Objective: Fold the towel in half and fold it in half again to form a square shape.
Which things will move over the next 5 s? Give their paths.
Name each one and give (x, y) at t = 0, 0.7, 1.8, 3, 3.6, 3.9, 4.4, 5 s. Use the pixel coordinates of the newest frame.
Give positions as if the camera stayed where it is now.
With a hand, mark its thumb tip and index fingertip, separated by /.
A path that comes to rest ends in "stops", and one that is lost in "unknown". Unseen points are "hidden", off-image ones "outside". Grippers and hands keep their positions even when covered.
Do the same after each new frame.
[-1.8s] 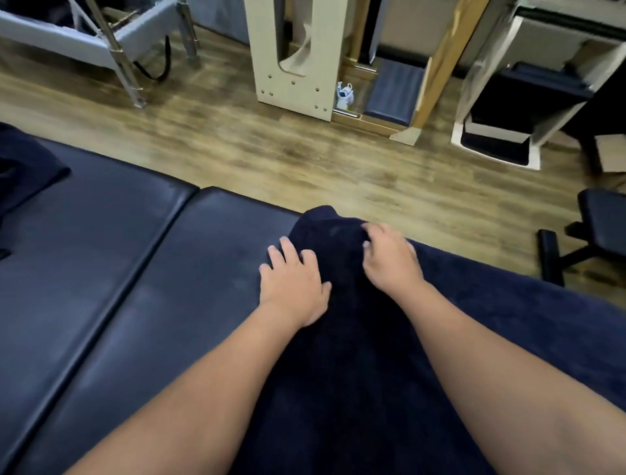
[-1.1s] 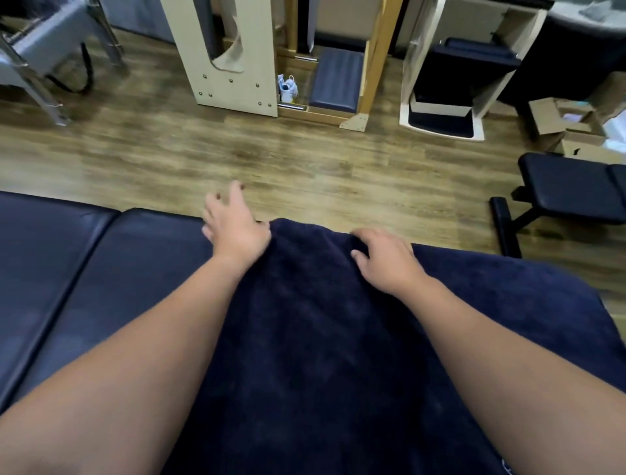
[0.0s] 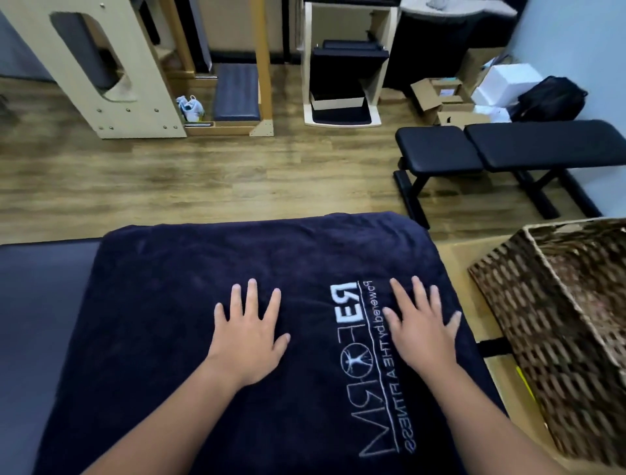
dark blue towel with white logo: (274, 338) (280, 403) (274, 435) (282, 294) (279, 356) (273, 419) (268, 445) (276, 428)
left hand: (288, 331)/(274, 286) outside outside (199, 379)/(209, 359) outside/(195, 451) outside outside (94, 407)/(93, 417)
right hand: (388, 307)/(396, 280) outside/(360, 473) outside (378, 369)/(360, 325) (400, 449)/(369, 400) outside/(368, 444) outside/(383, 443) (426, 361)/(425, 347)

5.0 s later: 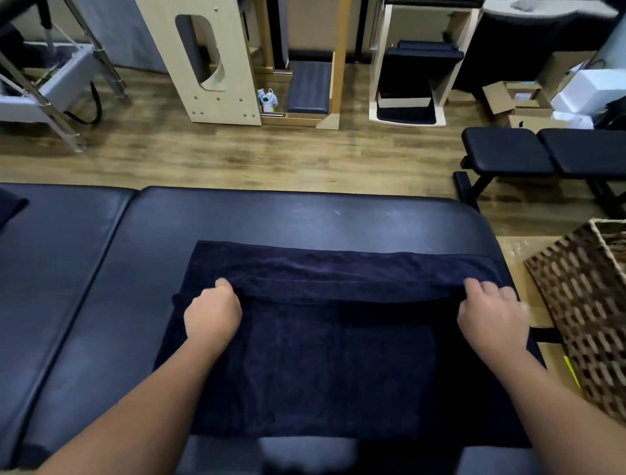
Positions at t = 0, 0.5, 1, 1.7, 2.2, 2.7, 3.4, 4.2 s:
dark blue towel with white logo: (347, 338) (347, 330) (334, 324) (276, 347) (275, 352) (326, 325) (332, 332) (382, 325)
left hand: (220, 297)/(221, 302) (241, 287)/(242, 259) (193, 312)/(189, 289) (175, 360)/(165, 363) (147, 392)/(134, 402) (224, 351)/(236, 301) (389, 315)/(396, 276) (486, 303)/(493, 265)
right hand: (477, 313)/(478, 302) (435, 266)/(430, 253) (281, 275)/(273, 263) (202, 241)/(213, 247) (196, 243)/(205, 244) (284, 259)/(284, 249) (437, 280)/(443, 261) (495, 390)/(515, 371)

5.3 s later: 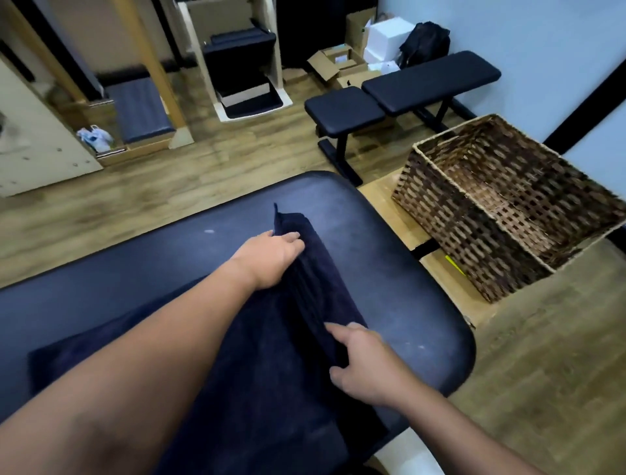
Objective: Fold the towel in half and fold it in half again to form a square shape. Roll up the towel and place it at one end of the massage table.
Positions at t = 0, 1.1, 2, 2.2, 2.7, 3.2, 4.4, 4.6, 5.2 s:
dark blue towel with white logo: (235, 367) outside (88, 447) (100, 433) (90, 454) outside outside outside (66, 355)
left hand: (273, 258)/(292, 251) (7, 435)/(22, 413) (217, 355)/(226, 313) (231, 334)/(225, 287) (194, 421)/(193, 391) outside outside (10, 405)/outside (78, 368)/(71, 336)
right hand: (331, 363)/(320, 313) outside outside/(192, 450) outside/(226, 418) (233, 473)/(243, 442) (280, 462)/(277, 449) (249, 391)/(236, 366) (212, 320)/(204, 304) (181, 268)/(192, 259)

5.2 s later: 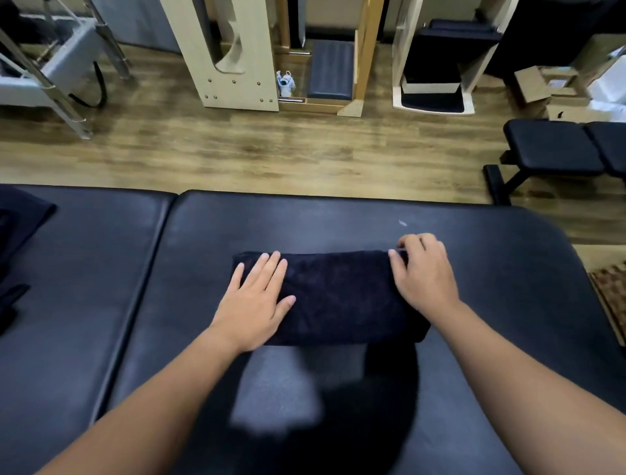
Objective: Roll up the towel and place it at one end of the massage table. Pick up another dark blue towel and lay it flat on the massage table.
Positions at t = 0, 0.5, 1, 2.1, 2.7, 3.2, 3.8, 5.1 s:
dark blue towel with white logo: (331, 297) (323, 295) (324, 292) (413, 265) (483, 234) (492, 232) (503, 230) (503, 230)
left hand: (289, 296)/(280, 262) (281, 315)/(298, 282) (283, 286)/(267, 252) (390, 308)/(374, 247) (480, 261)/(458, 210) (466, 264)/(441, 233) outside outside
right hand: (392, 253)/(400, 249) (389, 266)/(393, 256) (340, 291)/(370, 249) (441, 291)/(466, 258) (528, 248)/(551, 221) (520, 270)/(538, 237) (348, 470)/(353, 429) outside

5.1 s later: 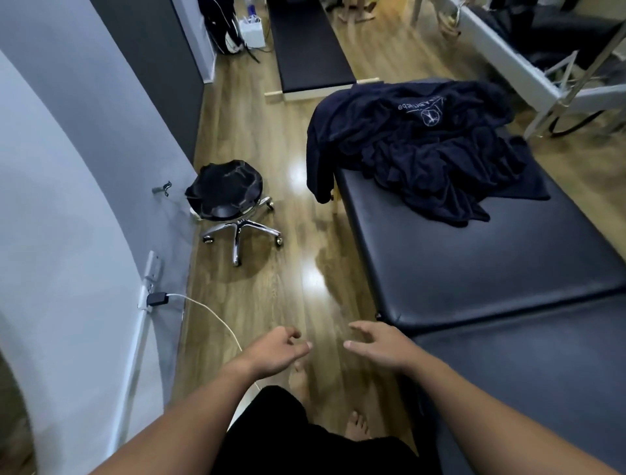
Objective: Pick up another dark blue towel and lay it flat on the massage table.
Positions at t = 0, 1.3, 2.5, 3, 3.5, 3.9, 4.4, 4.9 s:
dark blue towel with white logo: (440, 142) (440, 142) (441, 154) (470, 219) (487, 292) (486, 303) (491, 307) (490, 277)
left hand: (312, 343)/(300, 338) (381, 120)/(376, 124) (437, 118)/(433, 116) (468, 190)/(466, 182) (460, 267)/(466, 261) (452, 239)/(448, 239) (414, 237)/(425, 227) (412, 183)/(417, 193)
right hand: (343, 343)/(349, 322) (395, 133)/(408, 134) (451, 170)/(471, 167) (497, 266)/(525, 268) (503, 365)/(539, 381) (500, 285)/(516, 283) (477, 231)/(487, 221) (510, 212)/(512, 208)

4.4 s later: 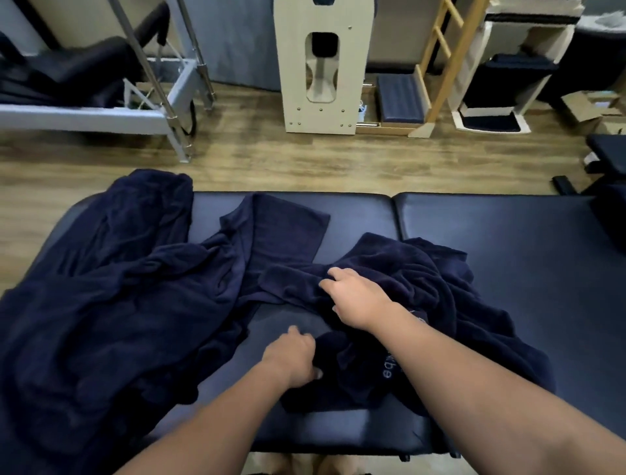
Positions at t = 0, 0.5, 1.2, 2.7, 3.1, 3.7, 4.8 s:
dark blue towel with white logo: (411, 323) (386, 317) (161, 327) (237, 286) (267, 284) (275, 287) (453, 309)
left hand: (319, 373)/(303, 347) (254, 359)/(274, 359) outside (376, 278)/(393, 255) (409, 287)/(392, 284) (395, 275)/(398, 267) (503, 275)/(529, 245)
right hand: (338, 303)/(326, 286) (330, 264)/(322, 257) (128, 162)/(113, 149) (434, 328)/(433, 309) (421, 335)/(427, 327) (440, 357)/(437, 350) (584, 389)/(607, 375)

